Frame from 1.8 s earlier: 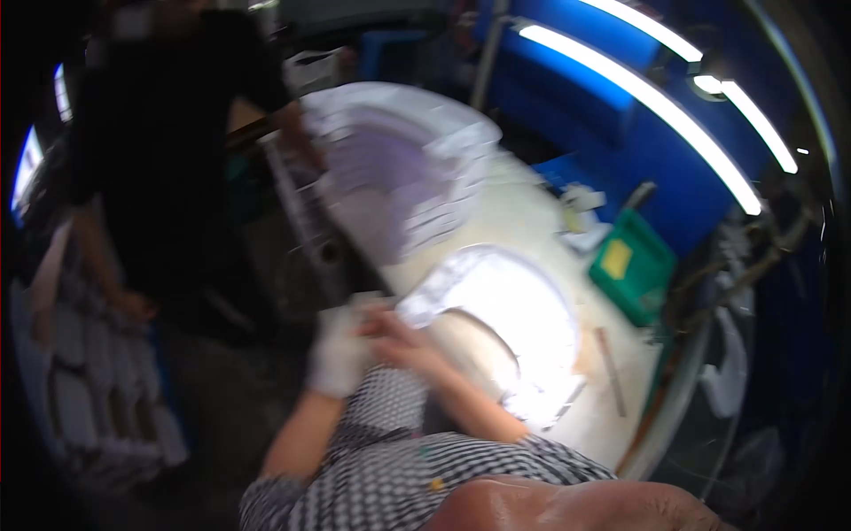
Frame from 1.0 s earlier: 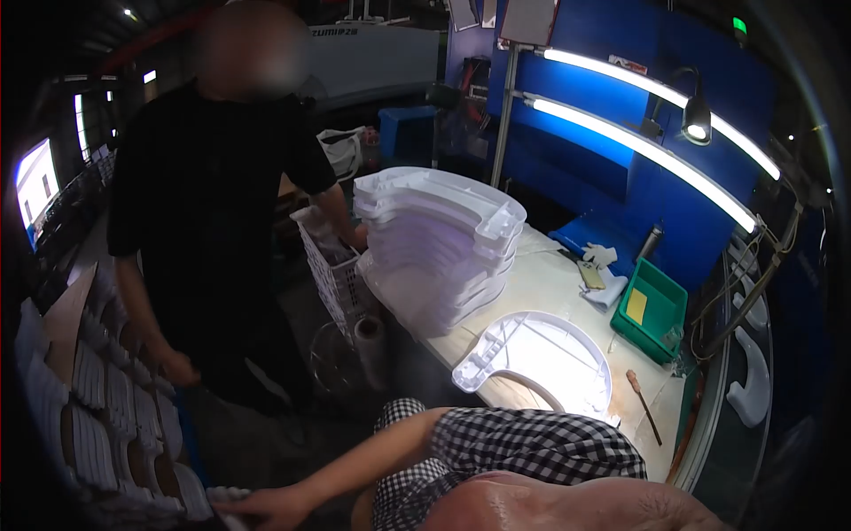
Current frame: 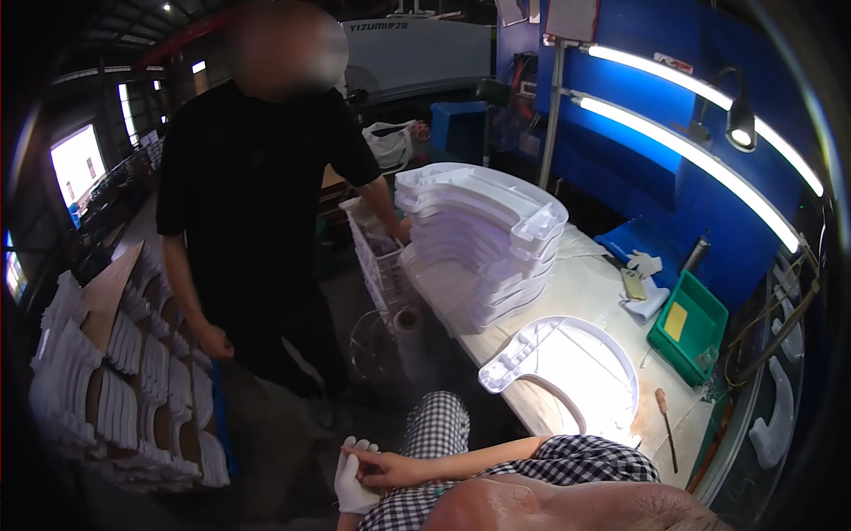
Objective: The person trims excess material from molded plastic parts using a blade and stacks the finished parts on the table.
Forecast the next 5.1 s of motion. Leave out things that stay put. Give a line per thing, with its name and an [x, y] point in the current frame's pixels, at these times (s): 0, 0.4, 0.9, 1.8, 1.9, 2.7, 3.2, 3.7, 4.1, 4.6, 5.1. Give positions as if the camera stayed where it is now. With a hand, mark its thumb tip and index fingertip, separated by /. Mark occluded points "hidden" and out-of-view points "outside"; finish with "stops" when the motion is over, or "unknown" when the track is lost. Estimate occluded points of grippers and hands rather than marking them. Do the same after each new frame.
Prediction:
left hand: [350, 455]/[350, 439] [399, 393]/[415, 382] [482, 399]/[492, 394] [477, 474]/[488, 470] [488, 474]/[504, 467] [480, 444]/[489, 452] [477, 451]/[486, 457] unknown
right hand: [365, 481]/[343, 445] [423, 425]/[410, 388] [507, 386]/[506, 383] [480, 470]/[479, 461] [488, 473]/[494, 452] [598, 479]/[605, 471] [617, 458]/[621, 451] [627, 463]/[631, 457] [507, 505]/[508, 499] [504, 494]/[501, 493] [627, 456]/[624, 458]

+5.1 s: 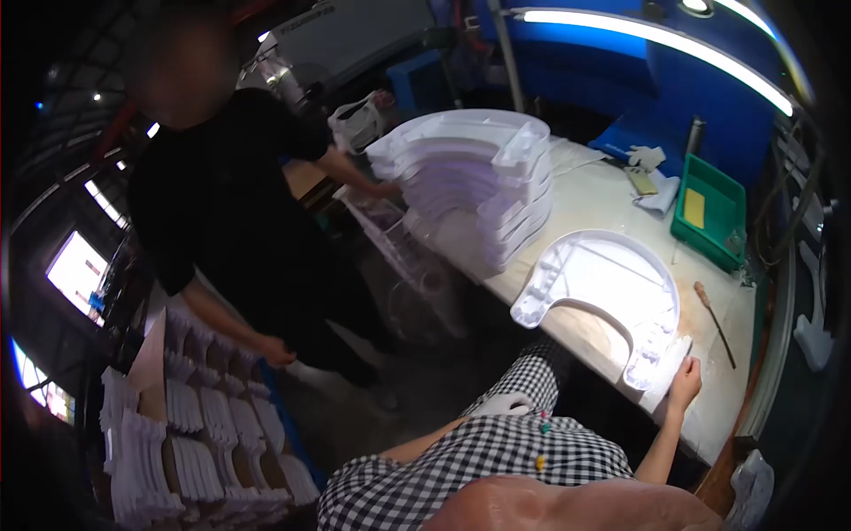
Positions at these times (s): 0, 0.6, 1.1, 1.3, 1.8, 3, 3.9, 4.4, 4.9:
thin metal trimming blade: [687, 353] [685, 360] [812, 336] [801, 324] [797, 351] [683, 358] [674, 373] stops
left hand: [529, 410]/[531, 408] [520, 410]/[522, 410] [531, 404]/[531, 402] [532, 402]/[531, 400] [536, 394]/[535, 392] [527, 403]/[528, 399] [534, 411]/[539, 406] [572, 384]/[583, 365] [537, 406]/[547, 396]
right hand: [685, 361]/[682, 364] [683, 369]/[688, 373] [805, 339]/[807, 345] [799, 321]/[810, 324] [793, 347]/[803, 346] [676, 372]/[676, 372] [692, 355]/[702, 341] [648, 193]/[650, 168] [676, 384]/[681, 377]

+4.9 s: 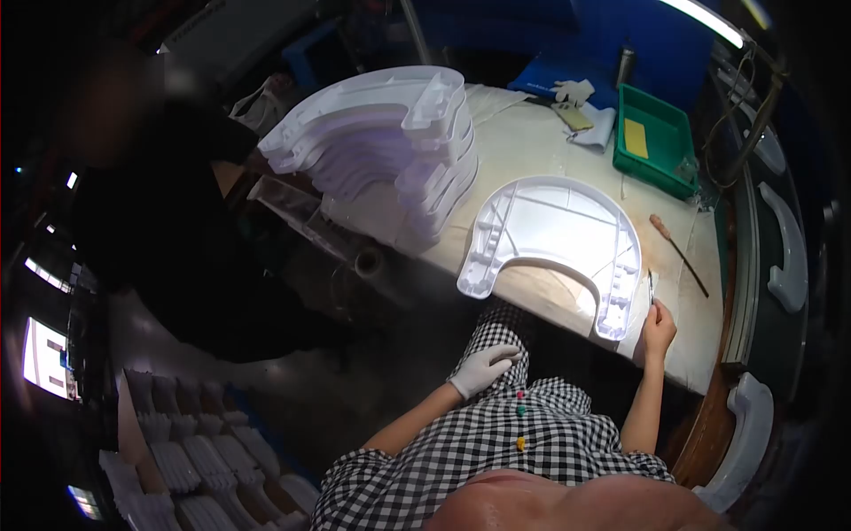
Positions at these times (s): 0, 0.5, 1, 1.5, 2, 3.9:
thin metal trimming blade: [652, 292] [655, 300] [650, 314] [638, 305] hidden hidden
left hand: [509, 363]/[517, 350] [533, 354]/[542, 345] [510, 382]/[514, 381] [497, 386]/[501, 381] [488, 363]/[496, 358] [503, 390]/[509, 373]
right hand: [654, 308]/[658, 300] [660, 311]/[661, 312] [647, 327]/[651, 320] [640, 313]/[640, 310] [660, 235]/[671, 215] [441, 100]/[413, 42]

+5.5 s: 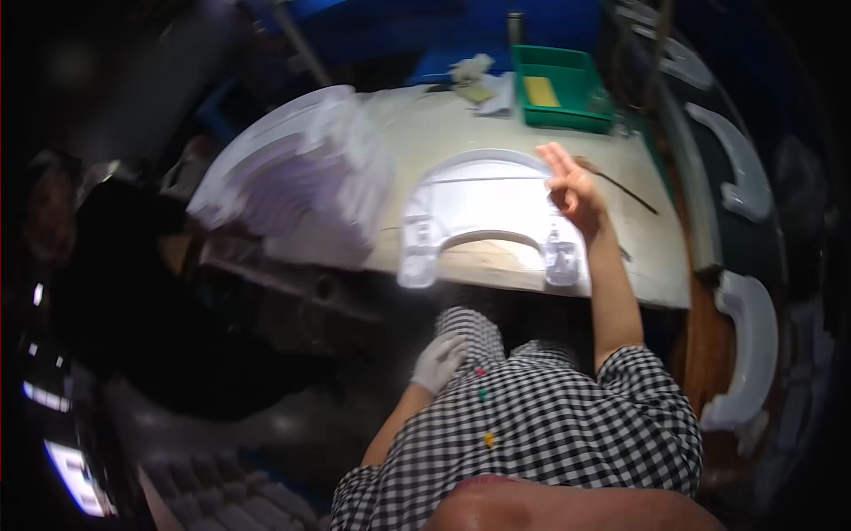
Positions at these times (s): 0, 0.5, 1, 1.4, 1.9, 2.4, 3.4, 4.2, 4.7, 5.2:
left hand: [459, 352]/[459, 335] [460, 352]/[462, 334] [461, 350]/[463, 336] [449, 345]/[453, 337] [447, 344]/[454, 336] [441, 301]/[466, 294] [394, 227]/[443, 208] [432, 240]/[456, 215] [518, 305]/[524, 300] [402, 229]/[460, 209]
right hand: [553, 184]/[549, 155] [503, 291]/[486, 268] [511, 288]/[498, 262] [594, 174]/[584, 166] [587, 173]/[583, 179] [596, 181]/[587, 169] [447, 275]/[425, 247] [471, 287]/[456, 264] [612, 238]/[617, 228] [576, 206]/[568, 191]

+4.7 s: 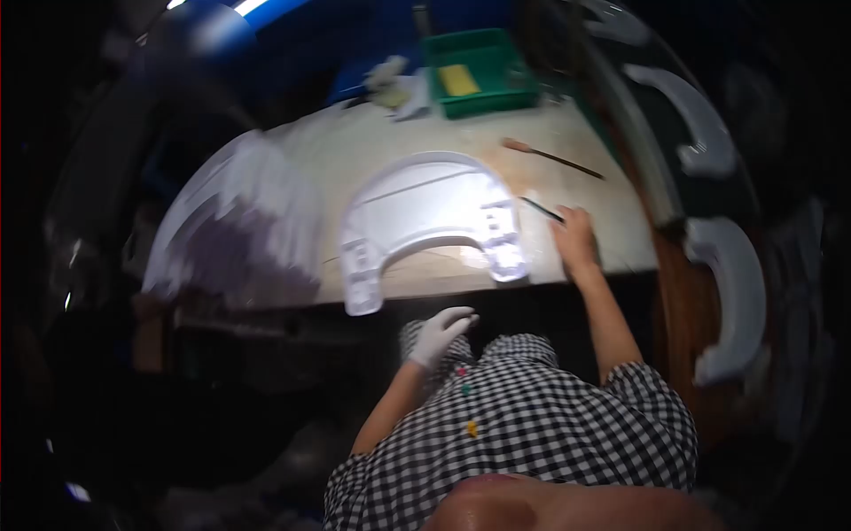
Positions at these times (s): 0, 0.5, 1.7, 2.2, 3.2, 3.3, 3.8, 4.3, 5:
thin metal trimming blade: [547, 212] hidden [548, 252] [530, 235] [555, 190] [580, 190] [556, 213] [534, 233] [522, 244]
left hand: [465, 319]/[472, 311] [322, 275]/[378, 239] [467, 252]/[460, 225] [465, 233]/[466, 223] [500, 266]/[492, 225] [529, 258]/[526, 206] [589, 204]/[622, 175] [445, 249]/[431, 222] [444, 249]/[431, 223]
right hand: [555, 224]/[558, 212] [502, 206]/[491, 190] [538, 254]/[543, 238] [524, 243]/[523, 232] [546, 194]/[532, 193] [579, 175]/[564, 170] [725, 167]/[722, 154] [504, 231]/[501, 222] [500, 248]/[501, 242]

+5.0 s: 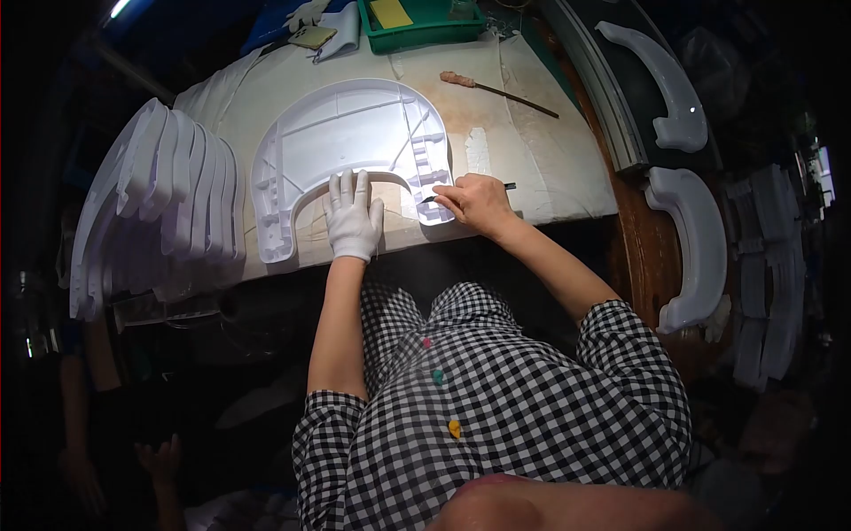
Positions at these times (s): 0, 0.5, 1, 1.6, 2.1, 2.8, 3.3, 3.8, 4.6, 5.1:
white U-shaped plastic tray: [346, 133] [346, 133] [346, 133] [346, 133] [346, 139] [356, 155] [355, 154] [358, 151] [362, 151] [373, 177]
thin metal trimming blade: [465, 194] [479, 189] [491, 187] [477, 217] [449, 252] [438, 194] [430, 185] [450, 172] [456, 202] [461, 213]
left hand: [378, 201]/[361, 173] [378, 205]/[361, 176] [394, 206]/[381, 175] unknown
right hand: [440, 199]/[441, 191] [472, 193]/[471, 187] [469, 186]/[473, 186] [470, 223]/[475, 220] [442, 246]/[447, 238] [417, 212]/[421, 204] [412, 214]/[425, 205] [427, 190]/[434, 184] [449, 214]/[457, 200] [464, 223]/[450, 216]

